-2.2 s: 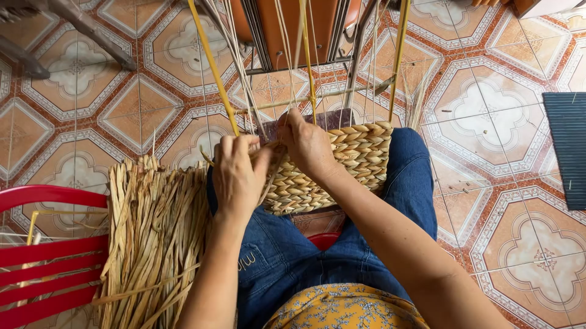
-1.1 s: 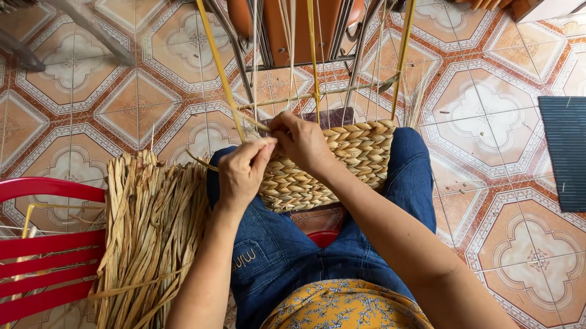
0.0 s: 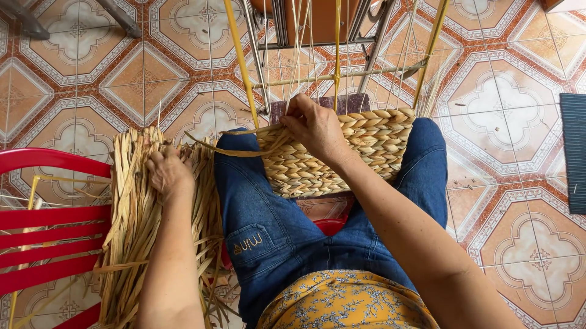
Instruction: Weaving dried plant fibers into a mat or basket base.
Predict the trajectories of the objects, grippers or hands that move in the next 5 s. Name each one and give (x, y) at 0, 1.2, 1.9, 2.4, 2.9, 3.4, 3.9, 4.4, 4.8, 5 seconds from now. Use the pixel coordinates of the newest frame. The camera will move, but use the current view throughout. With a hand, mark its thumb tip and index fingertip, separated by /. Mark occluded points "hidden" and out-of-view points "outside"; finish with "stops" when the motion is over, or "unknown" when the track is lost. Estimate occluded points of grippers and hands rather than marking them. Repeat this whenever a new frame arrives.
dried fiber strand: hidden (133, 171) (211, 178) (212, 184) (205, 180) (214, 186) (241, 179) (245, 184) (258, 155) (246, 141)
left hand: (189, 163)/(178, 154) (61, 76)/(59, 61) (278, 135)/(277, 132) (281, 134)/(274, 132) (262, 148)/(258, 144) (263, 142)/(263, 131) (214, 102)/(245, 123) (252, 138)/(246, 133) (266, 153)/(250, 131) (248, 146)/(244, 135)
right hand: (283, 119)/(292, 115) (287, 118)/(291, 112) (304, 147)/(308, 143) (294, 128)/(296, 128) (283, 125)/(283, 118) (273, 123)/(274, 117) (278, 115)/(280, 112) (270, 122)/(271, 120) (274, 112)/(280, 111) (256, 148)/(253, 127)

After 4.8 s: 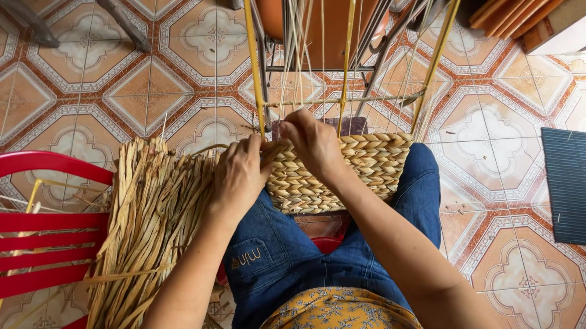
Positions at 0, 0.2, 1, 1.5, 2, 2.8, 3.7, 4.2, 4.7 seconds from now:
dried fiber strand: (264, 164) (253, 150) (245, 84) (230, 87) (219, 139) (208, 139) (218, 145) (218, 136) (220, 149)
left hand: (271, 164)/(258, 141) (255, 156)/(252, 145) (253, 128)/(265, 122) (244, 129)/(255, 129) (158, 123)/(176, 126) (254, 156)/(259, 151) (259, 146)/(274, 139) (257, 135)/(272, 135) (247, 138)/(264, 141)
right hand: (283, 125)/(289, 124) (264, 157)/(262, 138) (274, 133)/(273, 124) (279, 149)/(269, 133) (310, 157)/(304, 152) (244, 144)/(256, 136) (276, 147)/(288, 123) (281, 143)/(288, 118) (286, 155)/(283, 134)

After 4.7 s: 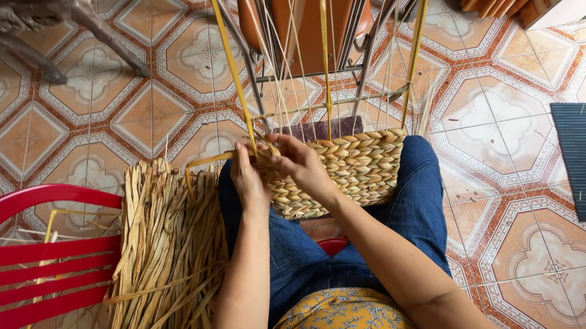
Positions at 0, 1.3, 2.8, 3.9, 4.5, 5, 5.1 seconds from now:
dried fiber strand: (211, 159) (315, 133) (320, 146) (314, 143) (303, 147) (304, 122) (300, 120)
left hand: (235, 145)/(253, 147) (267, 147)/(266, 141) (268, 139)/(272, 132) (251, 145)/(252, 146) (274, 141)/(273, 136) stops
right hand: (274, 157)/(270, 137) (303, 147)/(293, 137) (275, 182)/(280, 176) (304, 155)/(304, 152) (309, 151)/(308, 148) (285, 136)/(287, 129) (293, 131)/(290, 131)

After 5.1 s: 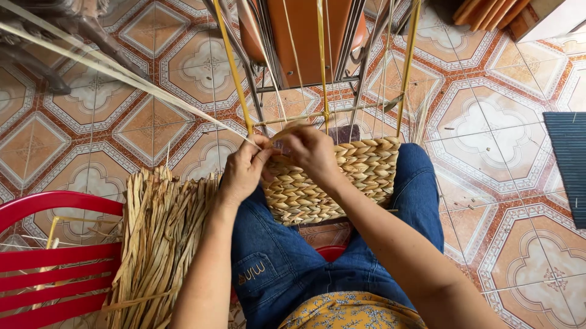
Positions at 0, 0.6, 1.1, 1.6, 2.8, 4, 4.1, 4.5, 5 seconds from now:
woven fiber panel on yellow frame: (329, 178) (319, 178) (313, 176) (313, 180) (314, 182) (320, 181) stops
dried fiber strand: (295, 128) (304, 181) (301, 173) (301, 152) (311, 155) (312, 151) (309, 148) (318, 178) (318, 170)
left hand: (267, 148)/(266, 143) (277, 150)/(279, 147) (259, 146)/(257, 140) (281, 151)/(279, 150) (287, 149)/(289, 146) (286, 147)/(284, 145) (286, 144)/(284, 141) (299, 146)/(301, 145) (228, 157)/(229, 149)
right hand: (288, 139)/(285, 139) (297, 153)/(305, 147) (316, 153)/(325, 146) (311, 154)/(311, 149) (317, 156)/(317, 140) (301, 143)/(300, 135) (304, 143)/(303, 139) (318, 151)/(317, 138) (328, 150)/(334, 148)

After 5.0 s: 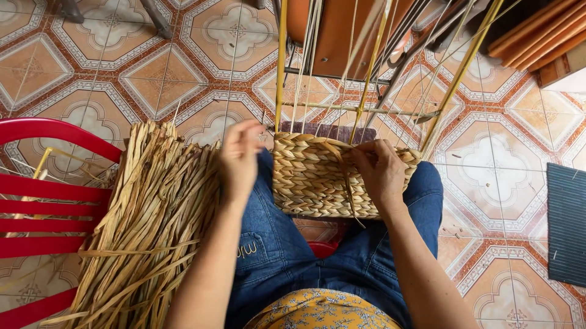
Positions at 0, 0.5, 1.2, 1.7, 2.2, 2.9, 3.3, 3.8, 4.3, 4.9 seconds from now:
dried fiber strand: hidden (208, 150) (394, 184) (460, 234) (418, 193) (426, 190) (413, 197) (407, 204) (405, 203) (410, 133)
left hand: (254, 132)/(257, 125) (206, 153)/(204, 151) (342, 211)/(346, 208) (331, 145)/(328, 136) (323, 153)/(322, 149) (338, 147)/(340, 144) (330, 137)/(327, 136) (340, 139)/(344, 139) (333, 139)/(335, 127) (348, 150)/(342, 149)
right hand: (356, 152)/(362, 151) (405, 161)/(408, 147) (512, 163)/(502, 153) (418, 165)/(415, 158) (336, 144)/(337, 132) (366, 152)/(366, 150) (346, 138)/(348, 126) (363, 155)/(371, 143) (351, 176)/(359, 169) (363, 147)/(372, 134)

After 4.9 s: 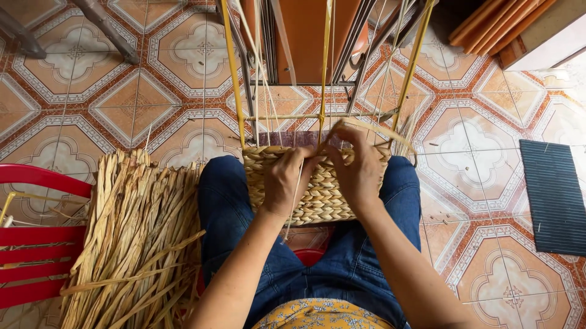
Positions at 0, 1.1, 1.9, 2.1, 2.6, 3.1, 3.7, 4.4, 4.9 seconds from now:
dried fiber strand: (371, 127) (365, 136) (362, 187) (320, 198) (366, 147) (395, 162) (384, 158) (387, 169) (382, 171)
left hand: (316, 152)/(309, 152) (312, 145)/(314, 145) (313, 135)/(313, 139) (310, 133)/(309, 137) (301, 143)/(301, 133) (302, 160)/(305, 152) (319, 152)/(337, 145) (326, 150)/(332, 145) (330, 137)/(332, 140)
right hand: (328, 147)/(335, 133) (331, 137)/(328, 134) (364, 149)/(362, 152) (367, 152)/(361, 153) (424, 153)/(411, 157) (463, 171)/(455, 165) (355, 161)/(355, 154) (356, 141)/(358, 123) (348, 157)/(347, 149)

